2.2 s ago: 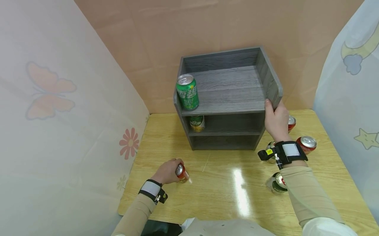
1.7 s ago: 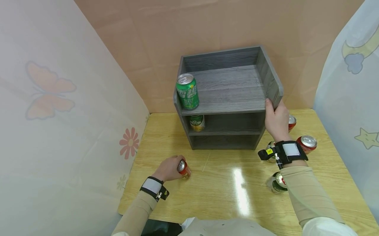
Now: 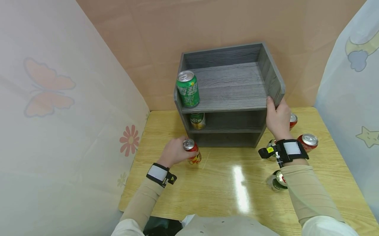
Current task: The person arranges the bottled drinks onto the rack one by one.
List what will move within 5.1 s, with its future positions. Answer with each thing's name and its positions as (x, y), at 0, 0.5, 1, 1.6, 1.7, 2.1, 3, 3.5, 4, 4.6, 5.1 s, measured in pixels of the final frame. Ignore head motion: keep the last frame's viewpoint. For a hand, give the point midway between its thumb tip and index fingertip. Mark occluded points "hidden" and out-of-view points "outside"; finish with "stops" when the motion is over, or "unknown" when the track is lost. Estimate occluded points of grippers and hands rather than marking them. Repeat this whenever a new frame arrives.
small red drink can: (192, 151) (195, 145) (198, 143) (200, 143) (200, 143) (202, 142) (203, 140) (203, 140) (203, 139) (204, 137) (204, 136)
left hand: (196, 150) (198, 144) (201, 143) (203, 143) (204, 143) (205, 142) (205, 141) (206, 140) (205, 139) stops

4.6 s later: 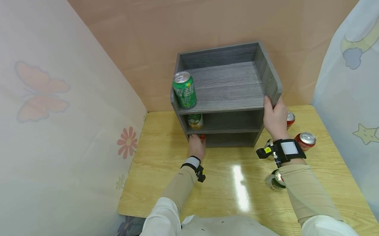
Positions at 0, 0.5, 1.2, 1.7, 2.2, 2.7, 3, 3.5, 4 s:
left hand: (204, 135) (204, 137) (205, 138) (205, 138) (204, 141) (203, 142) (197, 135) (182, 118) (180, 103)

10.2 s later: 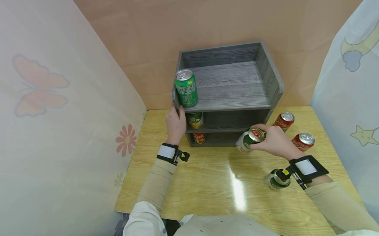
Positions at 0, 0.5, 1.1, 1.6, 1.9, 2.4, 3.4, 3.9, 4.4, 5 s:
green and white drink can: (251, 139) (246, 135) (239, 127) (231, 122) (227, 121) (223, 119) (217, 119) (214, 119) (213, 120) (211, 120)
right hand: (255, 139) (251, 134) (245, 126) (237, 122) (233, 120) (228, 118) (221, 114) (220, 111) (219, 109) (217, 109)

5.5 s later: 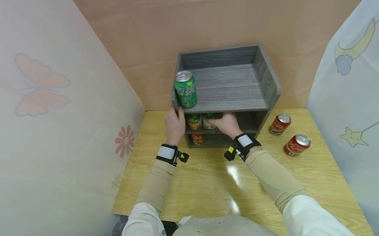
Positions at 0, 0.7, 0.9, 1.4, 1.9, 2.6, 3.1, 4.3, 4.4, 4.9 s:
right hand: (215, 110) (216, 113) (223, 119) (240, 124) (262, 133) (278, 162) (281, 180) (277, 182) (277, 182) (276, 179)

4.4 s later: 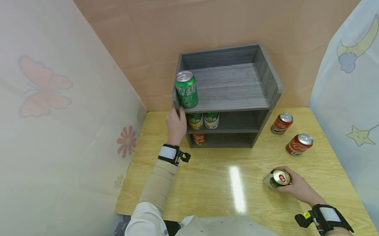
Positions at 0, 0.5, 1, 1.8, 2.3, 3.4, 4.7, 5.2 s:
green and white drink can: (277, 179) (276, 177) (272, 173) (263, 161) (261, 155) (253, 138) (250, 127) (246, 124)
right hand: (279, 182) (278, 179) (276, 174) (267, 163) (265, 156) (257, 139) (253, 126) (250, 123)

